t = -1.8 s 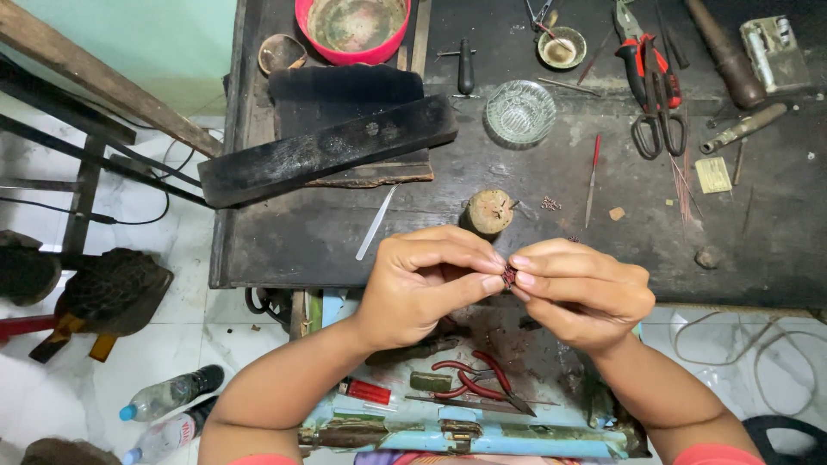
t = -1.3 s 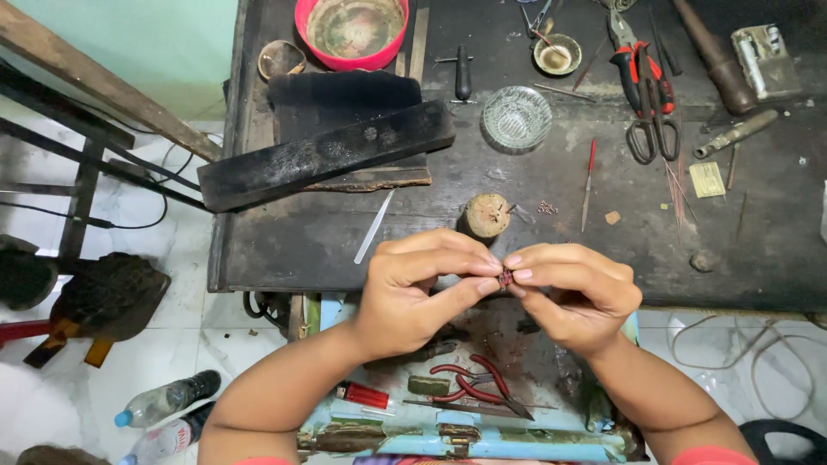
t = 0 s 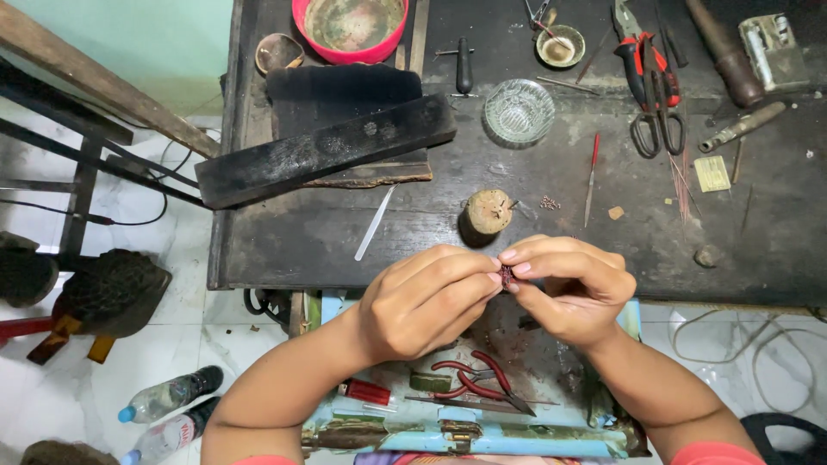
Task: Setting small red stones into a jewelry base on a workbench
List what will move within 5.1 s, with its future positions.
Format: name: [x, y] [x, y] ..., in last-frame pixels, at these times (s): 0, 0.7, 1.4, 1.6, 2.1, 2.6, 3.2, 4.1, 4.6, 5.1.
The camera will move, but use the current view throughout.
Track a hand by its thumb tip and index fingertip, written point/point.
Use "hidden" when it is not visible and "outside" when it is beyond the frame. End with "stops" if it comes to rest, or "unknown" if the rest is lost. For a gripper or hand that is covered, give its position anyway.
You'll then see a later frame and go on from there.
left hand: [494, 294]/[499, 284] [494, 288]/[503, 281] [489, 292]/[496, 282] [488, 289]/[495, 279] [489, 290]/[499, 277] [485, 291]/[499, 277] [493, 287]/[496, 277] [491, 278]/[494, 280] [497, 288]/[501, 287] [493, 288]/[497, 282]
right hand: [506, 280]/[520, 273] [507, 278]/[519, 274] [504, 282]/[513, 281] [504, 282]/[514, 284] [502, 283]/[512, 286] [503, 283]/[510, 287] [507, 281]/[521, 279] [511, 280]/[521, 277] stops

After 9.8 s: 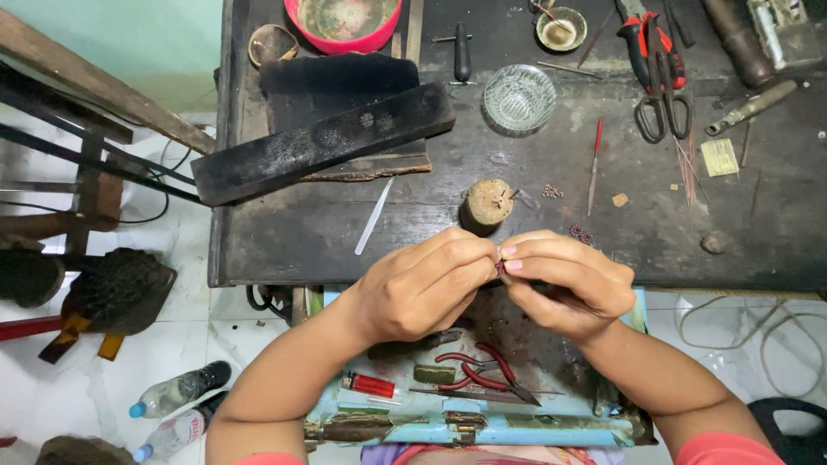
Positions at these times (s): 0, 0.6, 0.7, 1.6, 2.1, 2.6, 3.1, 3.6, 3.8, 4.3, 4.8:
small red beaded jewelry piece: [500, 269] [499, 269] [499, 269] [504, 269] [505, 272] [503, 273] [506, 271] [506, 248] [508, 240] [576, 222] [594, 233]
left hand: [483, 275]/[497, 267] [481, 278]/[500, 267] [484, 278]/[497, 270] [493, 278]/[496, 275] [490, 288]/[496, 278] [487, 287]/[493, 277] [490, 283]/[497, 276] [489, 264]/[497, 258] [488, 257]/[493, 252] [484, 245]/[491, 234] [499, 259]/[502, 249]
right hand: [498, 272]/[509, 270] [497, 272]/[510, 270] [497, 272]/[510, 270] [501, 273]/[517, 273] [502, 280]/[514, 278] [499, 282]/[513, 280] [500, 275]/[514, 273] [503, 253]/[516, 248] [504, 244]/[519, 234] [579, 221]/[579, 212] [620, 253]/[627, 235]

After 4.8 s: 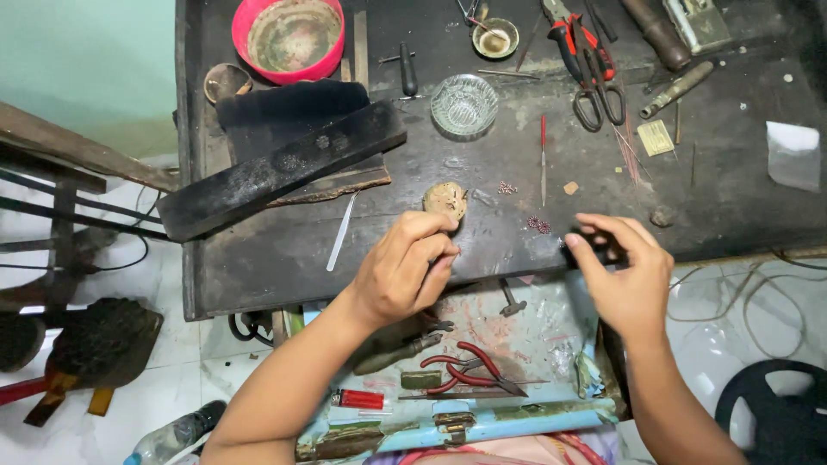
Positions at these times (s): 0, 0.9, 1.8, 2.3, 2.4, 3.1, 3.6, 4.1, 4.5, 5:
small red beaded jewelry piece: [542, 222] [574, 236] stops
small red-handled pliers: [483, 373] [483, 373] [483, 373] [483, 373] [483, 373] [483, 373] [483, 373] [483, 373] [507, 382] [505, 380]
left hand: [450, 256]/[453, 246] [459, 259]/[458, 251] [469, 258]/[468, 259] [455, 262]/[452, 261] [451, 261]/[450, 258] [445, 242]/[436, 246] [465, 278]/[454, 280] [473, 321]/[472, 324] [498, 381]/[497, 375] [485, 391]/[497, 373]
right hand: [574, 237]/[577, 219] [465, 262]/[464, 251] [499, 229]/[503, 215] [507, 240]/[499, 228] [507, 247]/[496, 238] [485, 262]/[482, 258] [523, 188]/[522, 180] [528, 184]/[525, 182] [518, 203]/[513, 198] [507, 246]/[499, 244]

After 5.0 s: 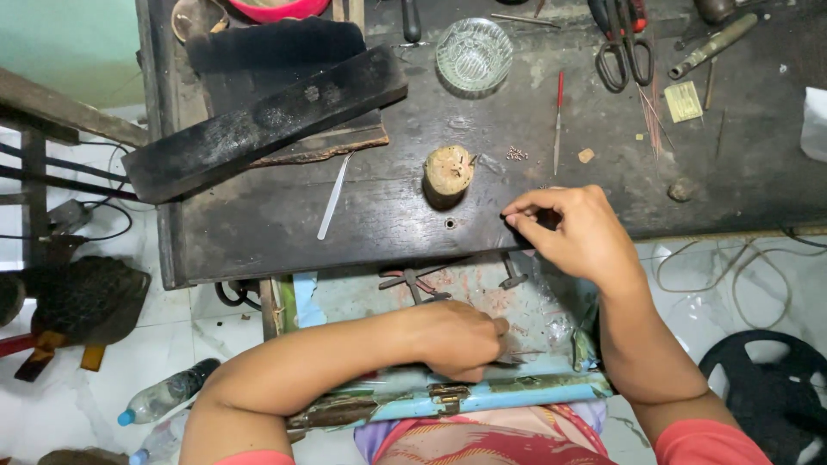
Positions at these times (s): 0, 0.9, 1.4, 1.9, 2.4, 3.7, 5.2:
small red-handled pliers: [501, 357] [505, 246] [504, 254] [504, 247] [489, 265] [483, 229] [476, 218]
dark metal scissors: [622, 49] [622, 49] [622, 49] [622, 49] [622, 49] [622, 49] [642, 30]
large red and black pliers: [615, 10] [615, 10] [615, 10] [615, 10] [615, 10] [615, 10] outside
left hand: [481, 367]/[494, 348] [503, 261]/[520, 231] [500, 266]/[519, 241] [495, 260]/[512, 236] [482, 274]/[503, 250] [479, 237]/[495, 217] [469, 227]/[486, 208]
right hand: [514, 219]/[505, 217] [531, 237]/[537, 238] [528, 246]/[535, 252] [528, 240]/[531, 247] [515, 269]/[523, 259] [607, 153]/[616, 151] [624, 75]/[623, 71]

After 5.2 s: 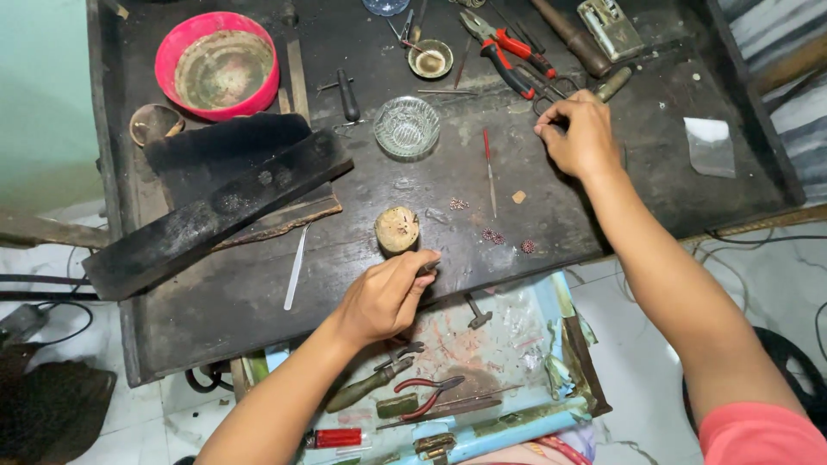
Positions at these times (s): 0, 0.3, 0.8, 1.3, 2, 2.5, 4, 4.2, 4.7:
small red-handled pliers: [426, 269] [426, 268] [418, 265] [410, 270] [429, 283] [424, 287] [424, 320] stops
left hand: [424, 277]/[436, 258] [425, 278]/[434, 258] [417, 277]/[425, 251] [411, 280]/[426, 255] [420, 290]/[433, 268] [417, 295]/[436, 272] [406, 321]/[435, 297] stops
right hand: [540, 125]/[539, 122] [541, 118]/[547, 116] [561, 99]/[560, 99] [470, 198]/[463, 196] [452, 279]/[462, 265] [446, 282]/[456, 270] [433, 318]/[441, 320] [434, 320]/[441, 318] [431, 317]/[436, 308]

